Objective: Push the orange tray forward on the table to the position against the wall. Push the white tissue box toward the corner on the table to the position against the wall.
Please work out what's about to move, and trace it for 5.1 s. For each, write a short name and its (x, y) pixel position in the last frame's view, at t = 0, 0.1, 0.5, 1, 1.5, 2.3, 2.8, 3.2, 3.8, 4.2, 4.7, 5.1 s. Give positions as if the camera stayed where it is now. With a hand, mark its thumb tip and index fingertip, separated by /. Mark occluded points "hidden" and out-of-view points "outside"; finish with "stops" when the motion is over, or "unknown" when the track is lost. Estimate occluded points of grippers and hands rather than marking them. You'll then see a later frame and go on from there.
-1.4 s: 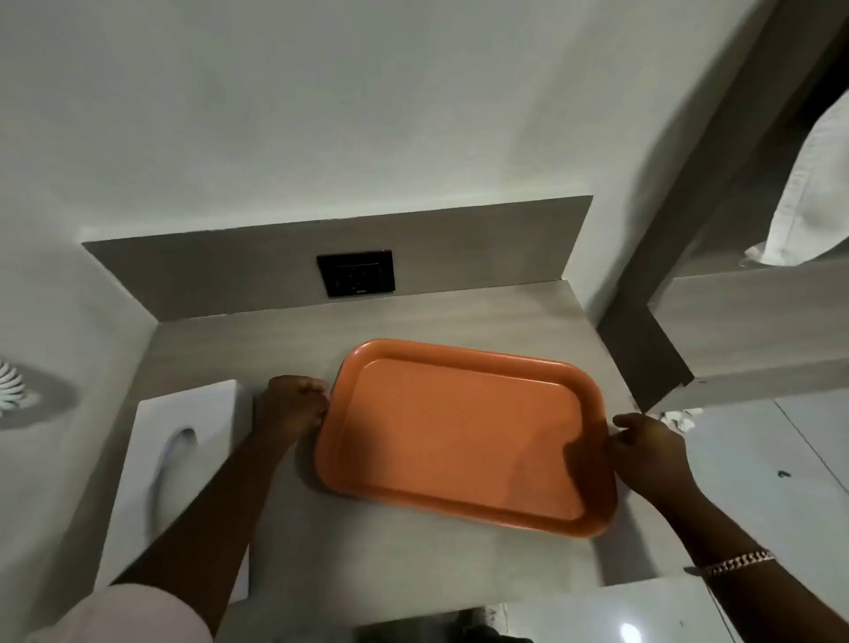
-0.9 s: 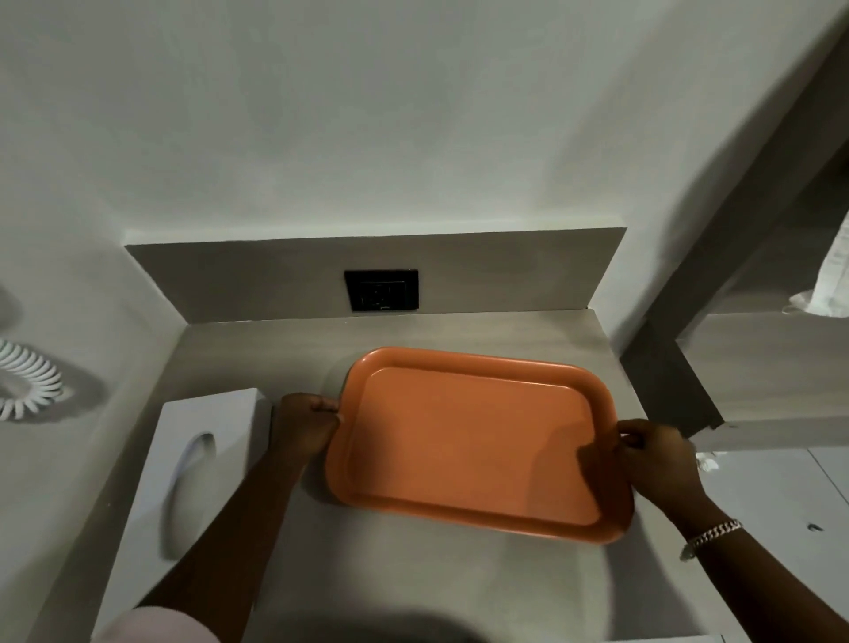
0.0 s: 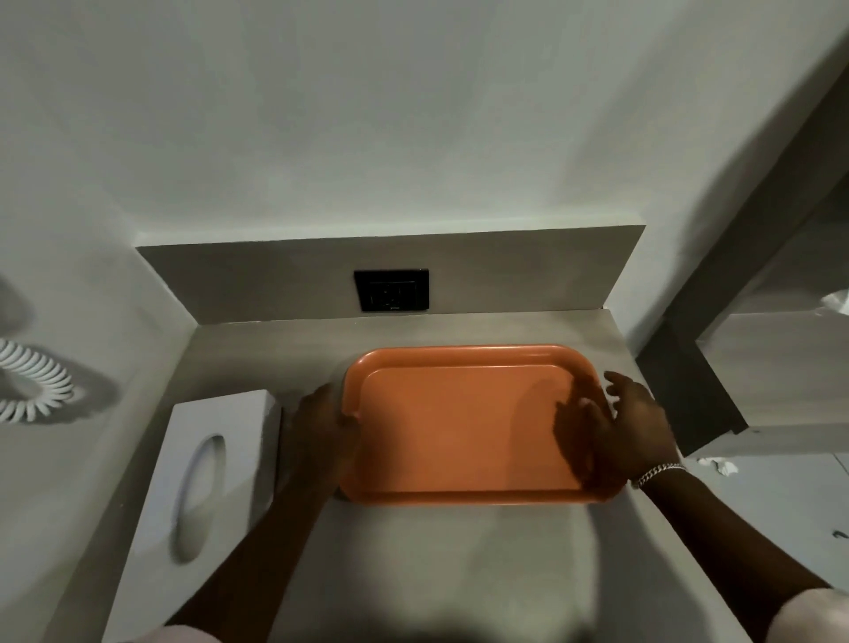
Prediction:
orange plastic tray: (478, 426) (479, 425) (478, 422) (473, 402) (468, 375) (468, 376) (483, 363) stops
white tissue box: (199, 500) (199, 500) (199, 500) (199, 500) (199, 500) (199, 500) (199, 500) (193, 504) (167, 473) (160, 461) (144, 464) (144, 447)
left hand: (356, 420)/(342, 405) (389, 434)/(367, 398) (463, 551)/(442, 480) (461, 518)/(435, 454) (454, 482)/(431, 424) (446, 478)/(424, 420) (346, 469)/(297, 419) (275, 510)/(181, 471) (237, 482)/(138, 451) (223, 474)/(131, 440) (228, 546)/(181, 500) (220, 539)/(182, 487)
right hand: (584, 401)/(603, 382) (553, 429)/(569, 404) (487, 549)/(507, 479) (479, 515)/(500, 450) (473, 477)/(490, 423) (472, 473)/(488, 421) (373, 508)/(375, 437) (298, 542)/(290, 477) (285, 543)/(273, 478) (286, 542)/(279, 480) (235, 526)/(187, 454) (236, 494)/(175, 440)

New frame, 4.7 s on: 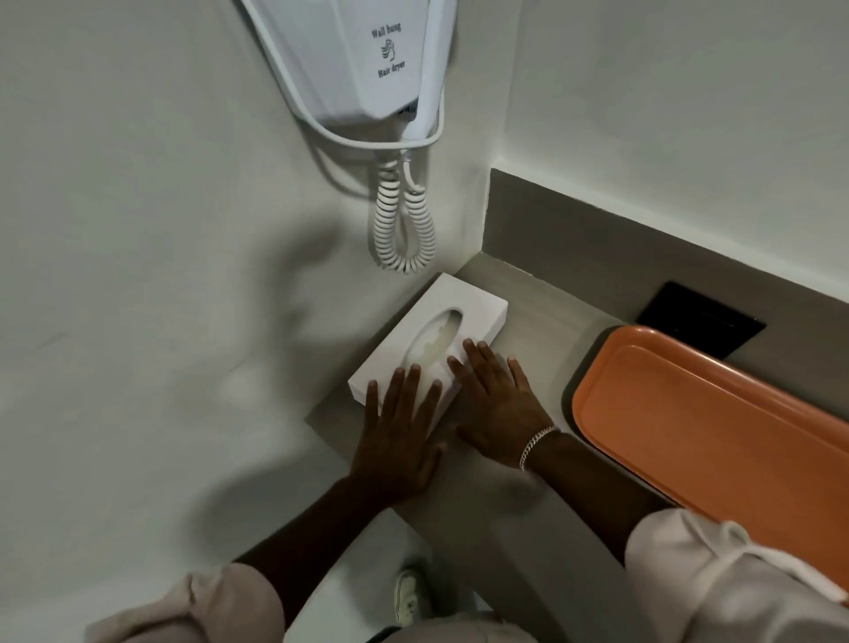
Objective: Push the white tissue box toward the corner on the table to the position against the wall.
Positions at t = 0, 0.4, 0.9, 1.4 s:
white tissue box: (431, 343) (432, 330) (449, 304) (471, 279)
left hand: (447, 441)/(434, 384) (440, 431)/(435, 375) (453, 403)/(448, 345) (476, 373)/(470, 321)
right hand: (454, 430)/(454, 354) (461, 405)/(448, 337) (457, 376)/(461, 312) (480, 346)/(483, 289)

